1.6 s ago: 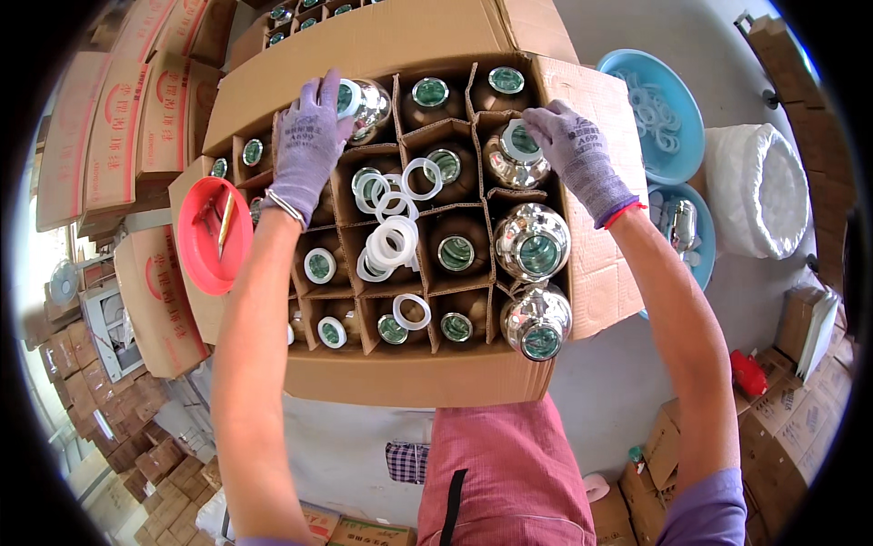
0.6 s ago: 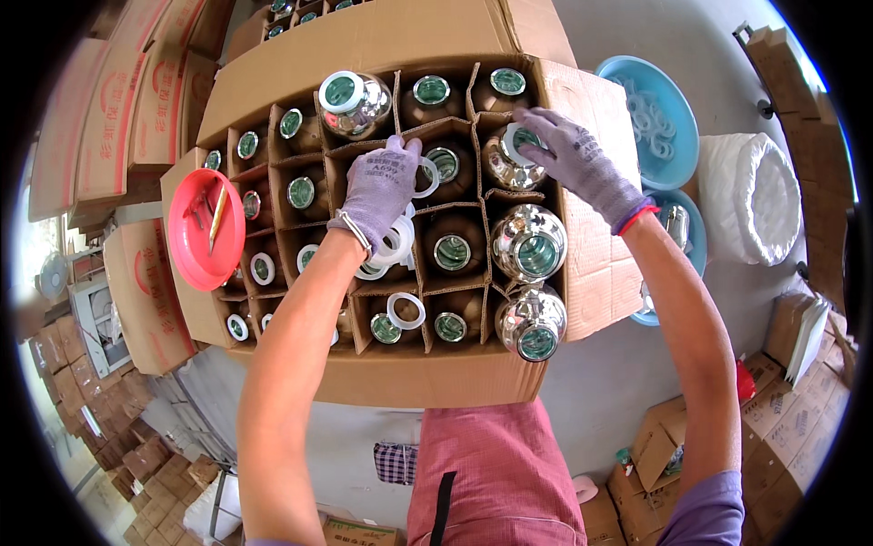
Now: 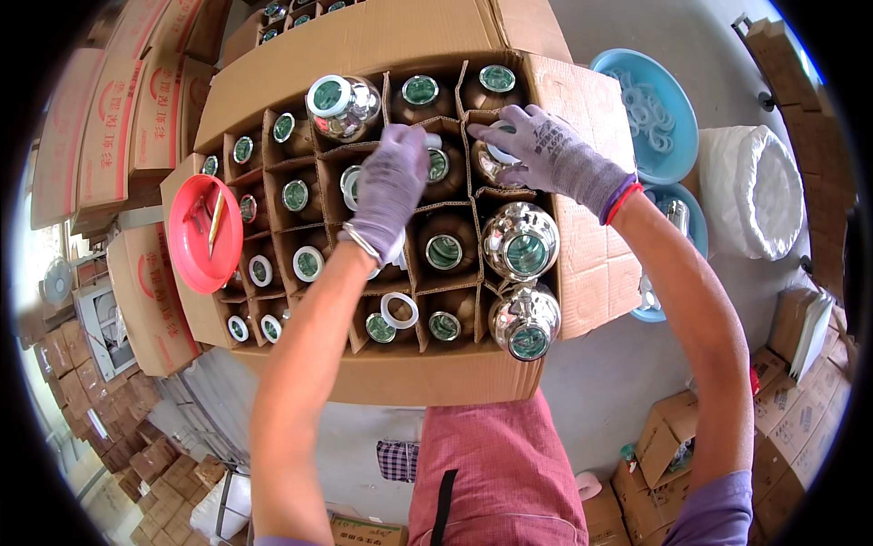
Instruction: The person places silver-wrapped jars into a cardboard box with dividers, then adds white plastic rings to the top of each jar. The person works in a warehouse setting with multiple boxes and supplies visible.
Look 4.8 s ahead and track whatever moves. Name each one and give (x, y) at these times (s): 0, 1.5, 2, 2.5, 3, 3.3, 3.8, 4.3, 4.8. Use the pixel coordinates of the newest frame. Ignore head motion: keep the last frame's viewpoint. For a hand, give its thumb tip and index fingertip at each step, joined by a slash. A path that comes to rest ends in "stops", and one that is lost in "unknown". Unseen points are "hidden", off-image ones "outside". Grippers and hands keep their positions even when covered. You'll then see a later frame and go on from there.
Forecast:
white plastic ring: (428, 141) (426, 163) stops
white plastic ring: hidden hidden (318, 183) (308, 194) (312, 191) (309, 192) (312, 190) (307, 188) (300, 193)
white plastic ring: hidden hidden (408, 189) (384, 194) (513, 72) (515, 79) (518, 81) (503, 82) (481, 77)
left hand: (421, 155)/(416, 143) (346, 200)/(344, 181) (312, 185)/(311, 177) (307, 211)/(304, 196) (315, 210)/(316, 180) (313, 210)/(316, 179) (316, 209)/(318, 178) (310, 211)/(311, 176) (352, 228)/(348, 206)
right hand: (495, 164)/(480, 132) (490, 171)/(480, 143) (424, 174)/(422, 163) (414, 178)/(419, 169) (523, 62)/(524, 62) (530, 70)/(533, 67) (527, 73)/(528, 67) (505, 97)/(497, 62) (463, 171)/(465, 165)

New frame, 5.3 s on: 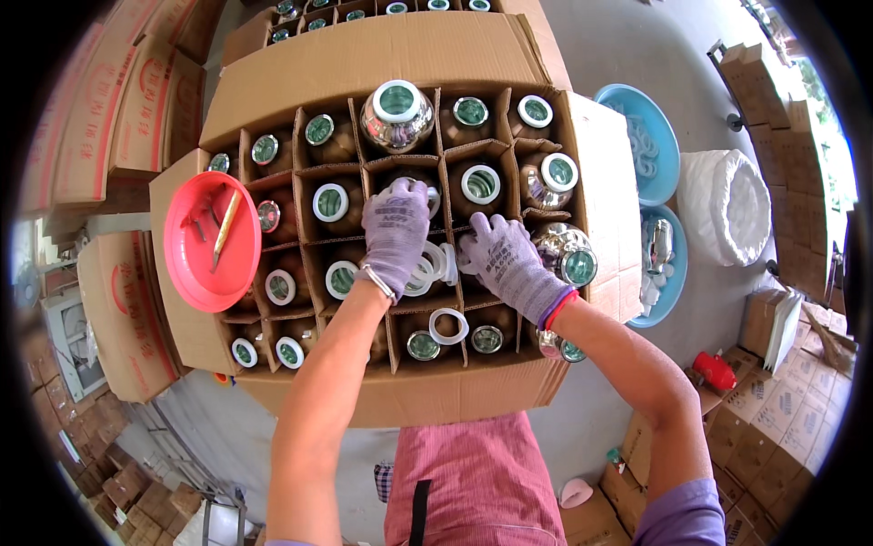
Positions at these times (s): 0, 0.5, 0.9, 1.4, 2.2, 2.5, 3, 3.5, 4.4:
white plastic ring: (428, 202) (407, 195) stops
bunch of white plastic rings: (481, 247) (491, 244) (478, 254) (507, 254) (453, 316) (451, 316) (458, 303) (494, 259) (638, 292)
left hand: (420, 198)/(415, 192) (392, 198)/(385, 203) (397, 208)/(394, 213) (430, 219)/(421, 210) (315, 120)/(312, 125) (309, 127)/(301, 128) (310, 148)/(326, 113) (453, 253)/(460, 250) (433, 128)/(434, 113)
right hand: (479, 261)/(473, 246) (496, 262)/(497, 242) (472, 269)/(477, 255) (502, 260)/(491, 246) (465, 323)/(446, 298) (458, 322)/(440, 298) (471, 311)/(454, 279) (493, 274)/(496, 248) (563, 324)/(570, 268)

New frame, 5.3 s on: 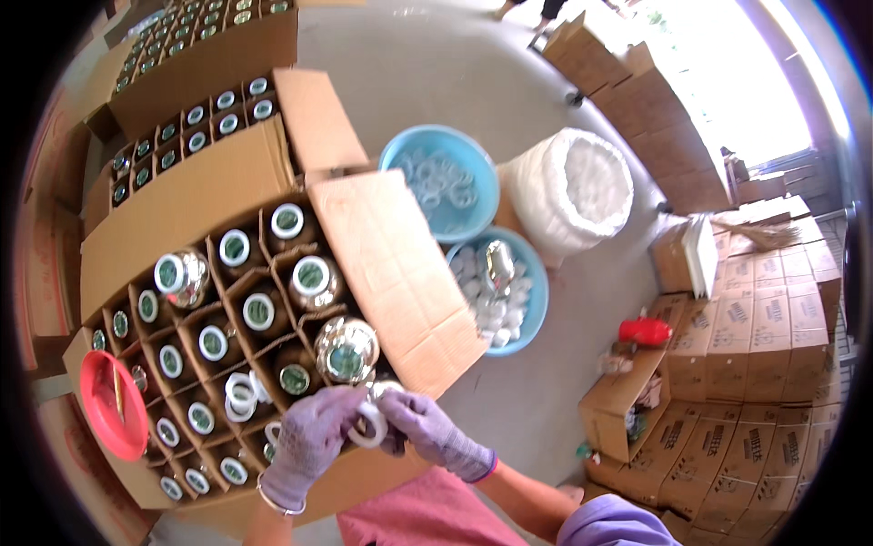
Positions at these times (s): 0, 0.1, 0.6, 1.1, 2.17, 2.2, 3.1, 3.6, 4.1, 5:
bunch of white plastic rings: (367, 425) (368, 431) (365, 461) hidden hidden hidden hidden hidden hidden hidden
white plastic ring: hidden hidden hidden (335, 365) (360, 381) stops
white plastic ring: hidden hidden hidden (436, 395) (388, 434) (389, 433) (411, 437) stops
white plastic ring: (274, 434) (274, 434) (274, 434) (274, 434) (274, 434) (274, 434) (274, 434) (335, 445) (335, 450) (345, 452)
left hand: (355, 413)/(364, 386) (361, 424)/(371, 398) (346, 451)/(346, 428) (322, 367)/(320, 355) (341, 419)/(325, 392) (344, 428)/(329, 402) (285, 454)/(272, 439) (281, 482)/(271, 466) (284, 482)/(274, 466) (395, 478)/(369, 458)
right hand: (378, 404)/(371, 417) (379, 414)/(378, 430) (378, 442)/(379, 453) (452, 413)/(446, 411) (403, 422)/(396, 408) (405, 423)/(399, 410) (331, 455)/(331, 435) (369, 443)/(366, 438) (369, 446)/(356, 432) (385, 438)/(365, 424)

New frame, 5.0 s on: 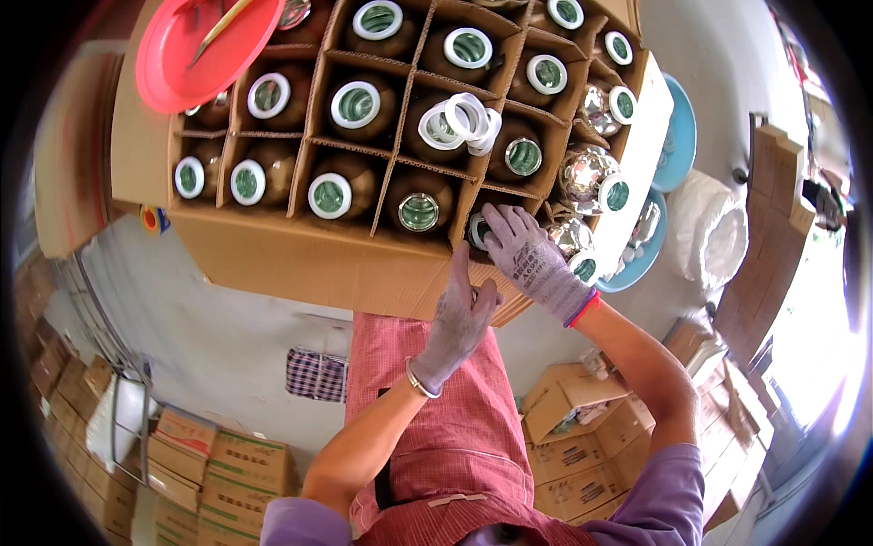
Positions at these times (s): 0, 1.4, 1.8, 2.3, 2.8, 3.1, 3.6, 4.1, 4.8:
white plastic ring: hidden hidden hidden (421, 128) (415, 139) (422, 146) (416, 230) (401, 209) (416, 204)
white plastic ring: hidden hidden hidden (497, 138) (451, 212) (457, 240) (455, 262) (444, 264) (453, 264)
left hand: (486, 292)/(470, 254) (431, 244)/(423, 210) (431, 118)/(415, 93) (411, 135)/(398, 117) (400, 127)/(411, 103) (397, 153)/(394, 139) (388, 236)/(395, 208) (392, 262)/(398, 219) (425, 109)/(434, 97)
right hand: (498, 247)/(491, 220) (508, 279)/(495, 251) (472, 153)/(482, 132) (515, 153)/(505, 144) (476, 213)/(461, 194) (480, 241)/(460, 223) (461, 248)/(456, 242) (449, 251)/(444, 230) (458, 255)/(452, 232)

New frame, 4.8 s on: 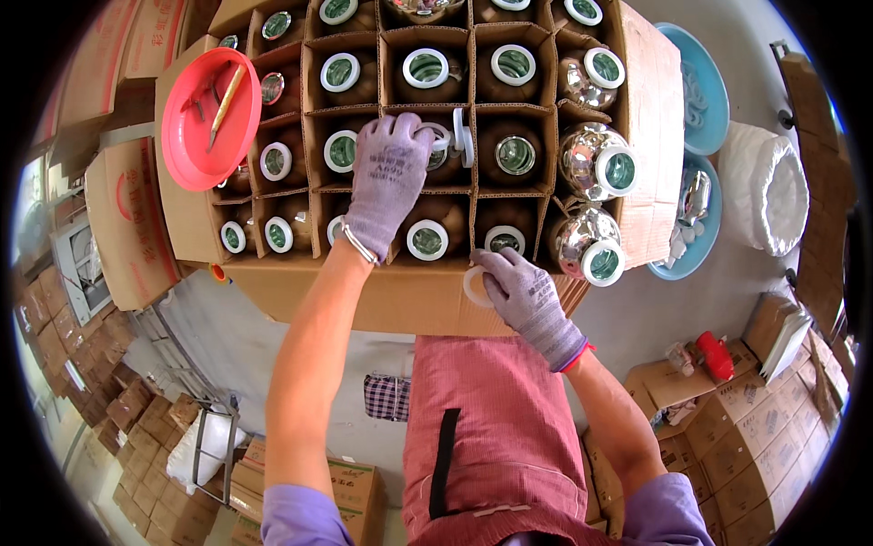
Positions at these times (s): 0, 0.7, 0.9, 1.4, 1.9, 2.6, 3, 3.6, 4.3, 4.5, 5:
red plastic basin with tools: (211, 119) (211, 119) (211, 119) (211, 119) (211, 119) (211, 119) (211, 119) (212, 124) (403, 133) stops
white plastic ring: (483, 285) (478, 185) (473, 192) (490, 293) (486, 322) (502, 331) (539, 256) (296, 138) (387, 284) (339, 277) (340, 272)
white plastic ring: hidden hidden hidden hidden (446, 134) (504, 151) (509, 158) (509, 158) hidden hidden hidden
white plastic ring: (462, 136) (458, 133) (465, 166) (486, 265) (481, 293) (503, 315) (516, 236) (174, 194) (253, 173) (252, 182) (259, 178)
left hand: (424, 148)/(429, 135) (441, 147)/(430, 132) (460, 124)/(441, 119) (447, 146)/(451, 113) (444, 138)/(441, 124) (504, 184)/(507, 151) (512, 180)/(508, 162) (173, 199)/(179, 182) (245, 180)/(239, 168) (243, 180)/(253, 169) (252, 185)/(244, 165)
right hand: (486, 277)/(477, 255) (477, 174)/(471, 162) (477, 170)/(475, 156) (496, 292)/(493, 272) (489, 315)/(488, 298) (505, 325)/(502, 303) (537, 245)/(532, 219) (296, 129)/(305, 143) (388, 275)/(381, 263) (337, 272)/(335, 258) (336, 270)/(339, 253)

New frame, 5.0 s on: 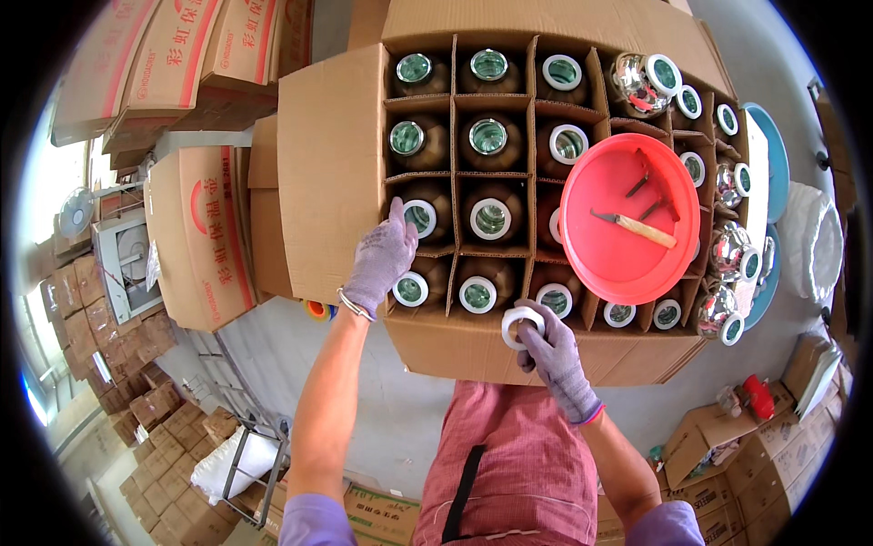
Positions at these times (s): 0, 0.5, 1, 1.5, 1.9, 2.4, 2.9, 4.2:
white plastic ring: (522, 328) (493, 260) (470, 269) (459, 248) (448, 229) (492, 187) (494, 133) (506, 120)
white plastic ring: hidden hidden hidden (417, 228) (377, 193) (412, 137) (415, 140) (439, 116)
left hand: (408, 225)/(395, 201) (471, 261)/(470, 231) (458, 269)/(479, 230) (428, 229)/(440, 215) (390, 189)/(403, 185) (401, 142)/(393, 139) (404, 156)/(393, 131) (533, 244)/(543, 212)
right hand: (524, 326)/(517, 308) (490, 278)/(500, 259) (491, 265)/(493, 278) (455, 273)/(461, 240) (464, 265)/(473, 256) (505, 193)/(506, 183) (499, 117)/(505, 108) (700, 271)/(704, 259)

